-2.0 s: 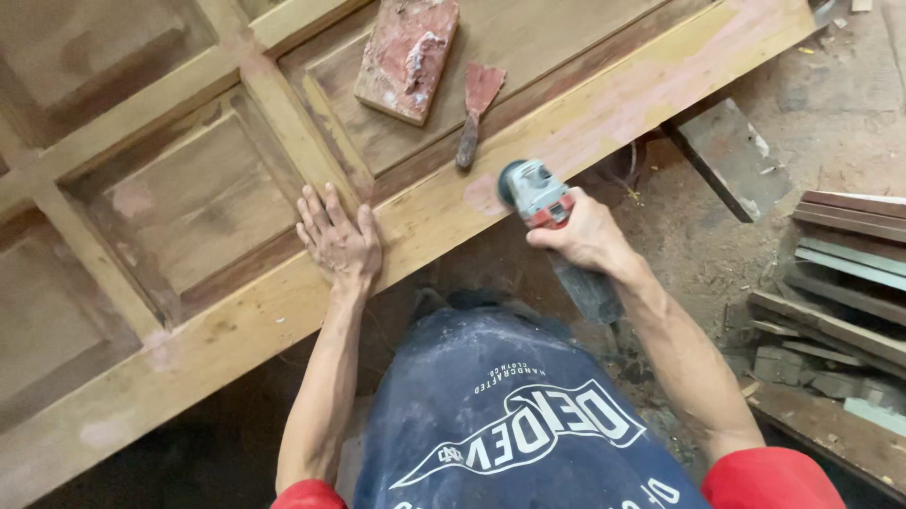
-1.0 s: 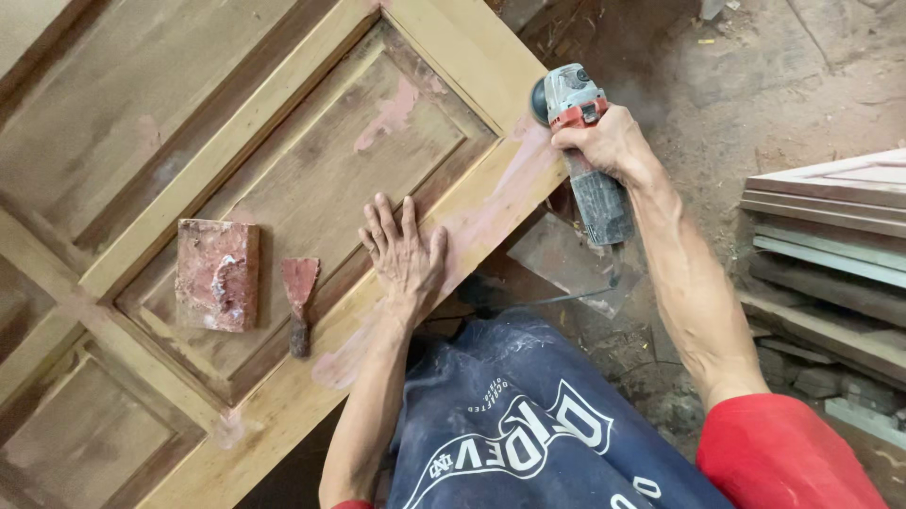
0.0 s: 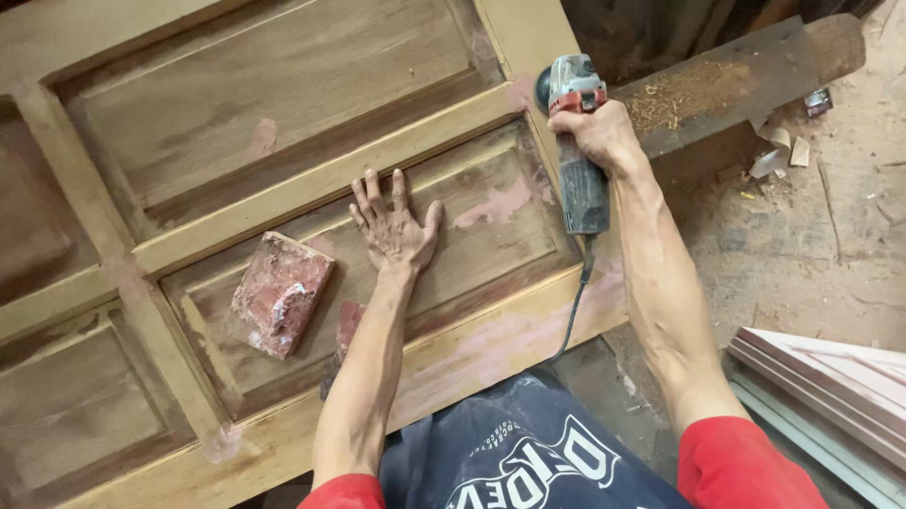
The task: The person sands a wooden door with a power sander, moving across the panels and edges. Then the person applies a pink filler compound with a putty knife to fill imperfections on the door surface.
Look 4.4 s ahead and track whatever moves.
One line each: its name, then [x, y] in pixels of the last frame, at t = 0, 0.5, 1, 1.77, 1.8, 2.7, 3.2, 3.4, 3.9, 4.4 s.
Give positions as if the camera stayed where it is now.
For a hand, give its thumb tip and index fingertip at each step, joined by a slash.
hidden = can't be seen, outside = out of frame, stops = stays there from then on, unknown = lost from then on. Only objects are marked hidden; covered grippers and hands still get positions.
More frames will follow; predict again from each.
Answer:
gray and red power sander: [579, 144] [556, 119] [545, 126] [639, 349] [632, 356] [596, 204] outside outside outside outside
left hand: [439, 206]/[398, 170] [435, 199]/[393, 163] [433, 199]/[393, 165] [432, 203]/[395, 173] [432, 203]/[394, 173] [430, 162]/[389, 122] [435, 153]/[396, 115] [433, 151]/[394, 112] [434, 149]/[394, 111] [440, 155]/[402, 118]
right hand: [554, 125]/[558, 122] [523, 103]/[526, 94] [515, 111]/[521, 106] [616, 325]/[629, 309] [609, 337]/[625, 318] [572, 179]/[577, 177] outside outside outside outside

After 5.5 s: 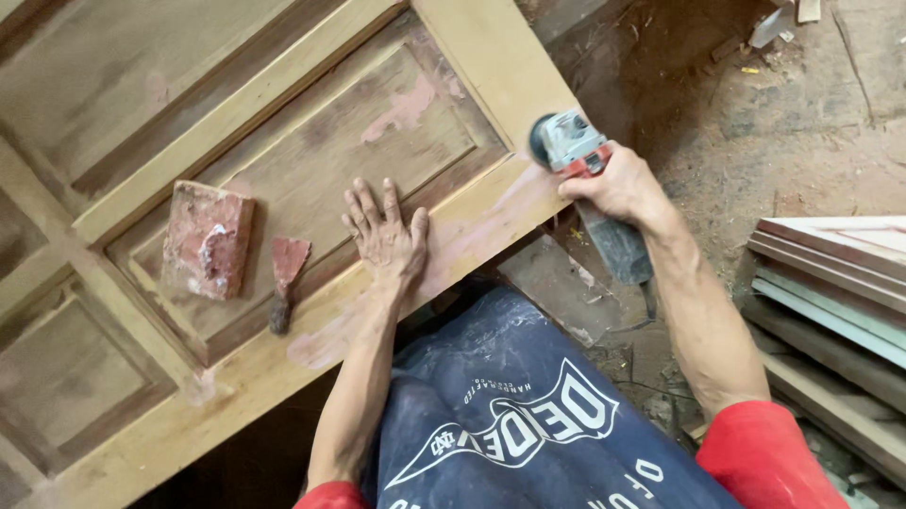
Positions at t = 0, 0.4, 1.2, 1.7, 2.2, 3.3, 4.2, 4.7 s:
gray and red power sander: [599, 197] [580, 233] [262, 433] [347, 380] [357, 352] [252, 399] [297, 361] [151, 404]
left hand: [423, 212]/[387, 181] [452, 233]/[415, 203] [220, 408]/[179, 398] [222, 405]/[175, 397] [250, 386]/[202, 376] [201, 417]/[161, 417] [169, 399]/[116, 410] [142, 401]/[93, 409]
right hand: [563, 189]/[580, 167] [553, 231]/[558, 209] [233, 450]/[256, 393] [314, 379]/[334, 349] [319, 356]/[349, 310] [230, 409]/[237, 380] [268, 359]/[285, 329] [130, 434]/[148, 382]

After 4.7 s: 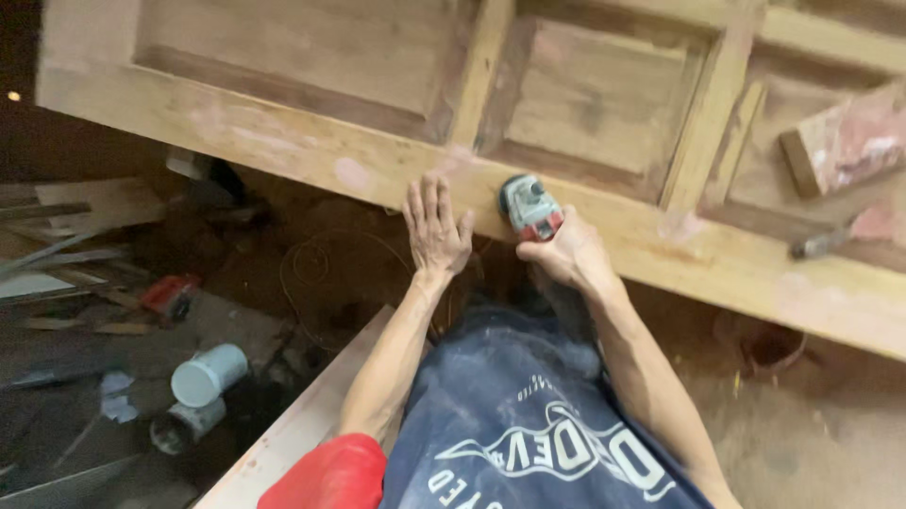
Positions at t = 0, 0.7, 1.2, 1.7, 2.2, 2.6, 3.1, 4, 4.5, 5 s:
gray and red power sander: [551, 250] [517, 252] [464, 220] [461, 226] [546, 242] [576, 270] [582, 296] [347, 155] [159, 72] [108, 77]
left hand: [467, 218]/[439, 184] [408, 178]/[375, 142] [379, 162]/[355, 128] [361, 144]/[341, 110] [370, 147]/[348, 111] [532, 327]/[539, 278] [549, 357]/[588, 323] [358, 223]/[359, 191] [188, 106]/[201, 111] [123, 131]/[122, 132]
right hand: [520, 253]/[550, 230] [485, 250]/[519, 222] [432, 205]/[458, 194] [455, 208]/[464, 197] [586, 221]/[562, 202] [589, 276]/[589, 244] [566, 313]/[570, 277] [348, 133]/[363, 135] [132, 93]/[168, 59] [87, 93]/[110, 71]

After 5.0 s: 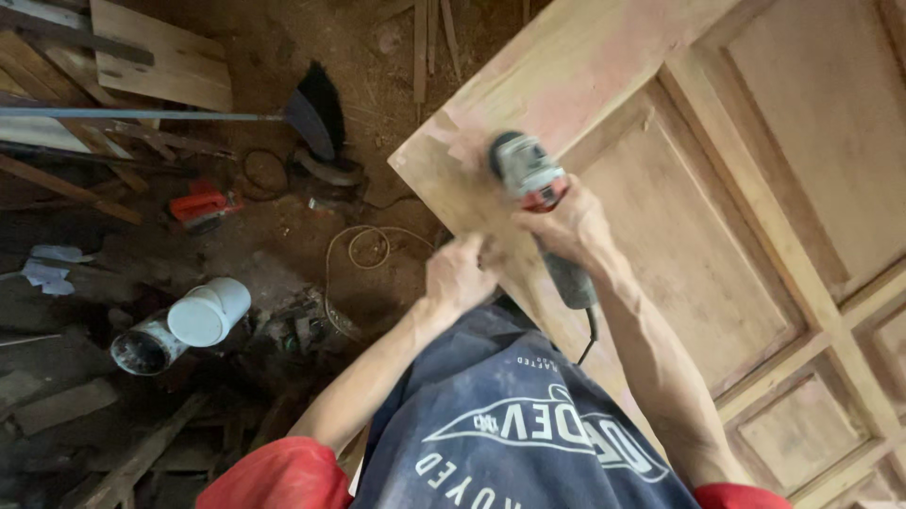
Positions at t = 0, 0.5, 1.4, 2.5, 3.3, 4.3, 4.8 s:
gray and red power sander: [548, 218] [493, 164] [565, 85] outside outside outside [819, 65]
left hand: [505, 254]/[491, 240] [421, 158]/[416, 164] [425, 144]/[419, 148] [638, 107]/[617, 99] [646, 82]/[624, 81] [638, 82]/[614, 73] [632, 79]/[603, 71]
right hand: [520, 218]/[540, 196] [479, 173]/[499, 147] [531, 90]/[534, 80] outside outside outside [777, 30]/[735, 43]

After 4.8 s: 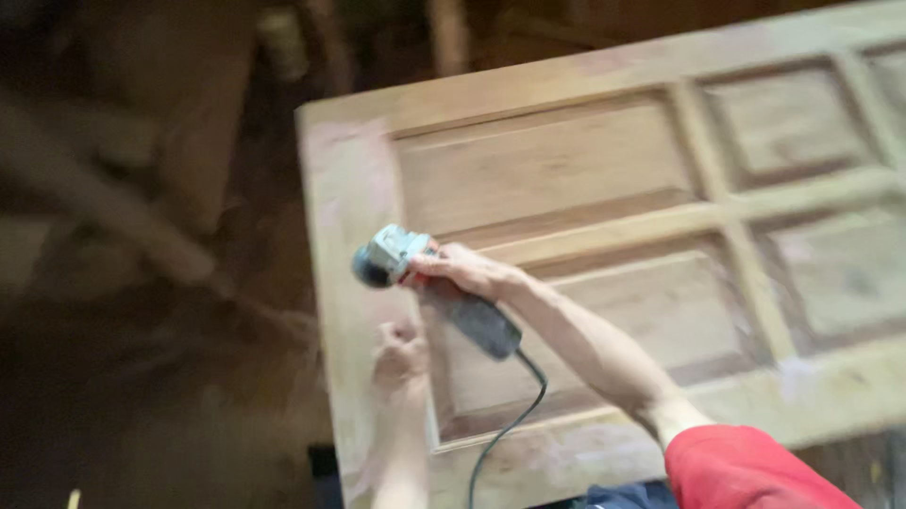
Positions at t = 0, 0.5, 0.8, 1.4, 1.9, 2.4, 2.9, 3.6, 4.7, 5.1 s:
gray and red power sander: [446, 291] [696, 373] [875, 394] outside outside outside stops
putty knife: hidden outside outside outside outside outside outside outside [809, 345] [657, 374]
wooden block with pink filler: hidden outside outside outside outside outside outside outside [676, 355] [541, 383]
left hand: [412, 315]/[395, 330] [484, 330]/[471, 337] [731, 430]/[731, 425] [884, 415]/[866, 414] outside/[904, 402] [898, 390]/[890, 401] outside outside [736, 436]/[711, 407] [572, 465]/[563, 451]
right hand: [416, 266]/[414, 281] [740, 341]/[694, 332] outside/[878, 367] outside outside outside outside outside [834, 401]/[850, 403] [675, 432]/[662, 405]

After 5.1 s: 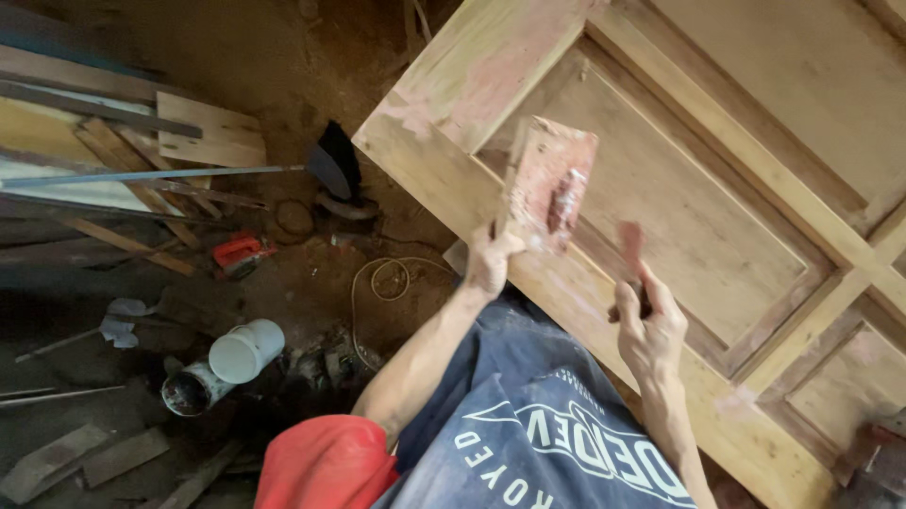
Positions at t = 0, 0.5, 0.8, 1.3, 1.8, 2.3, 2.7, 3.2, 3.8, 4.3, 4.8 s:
putty knife: [634, 271] [533, 189] [515, 182] [509, 182] [475, 133] [470, 112] [449, 160] [384, 164] [474, 131] [481, 115] [469, 126]
wooden block with pink filler: [548, 185] [471, 123] [470, 116] [442, 91] [374, 118] [361, 117] [367, 125] [354, 143] [372, 135] [385, 128] [380, 126]
left hand: [517, 241]/[519, 230] [454, 188]/[463, 167] [457, 184]/[465, 165] [419, 154]/[417, 124] [351, 183]/[359, 165] [334, 176]/[348, 151] [344, 184]/[353, 167] [348, 180]/[346, 175] [358, 173]/[363, 184] [367, 169]/[368, 165] [364, 168]/[370, 181]
right hand: [624, 288]/[636, 265] [538, 215]/[540, 197] [526, 208]/[520, 191] [532, 201]/[516, 191] [491, 160]/[474, 137] [475, 139]/[469, 126] [461, 194]/[450, 180] [411, 184]/[391, 173] [485, 162]/[477, 146] [469, 138]/[470, 129] [480, 166]/[469, 144]

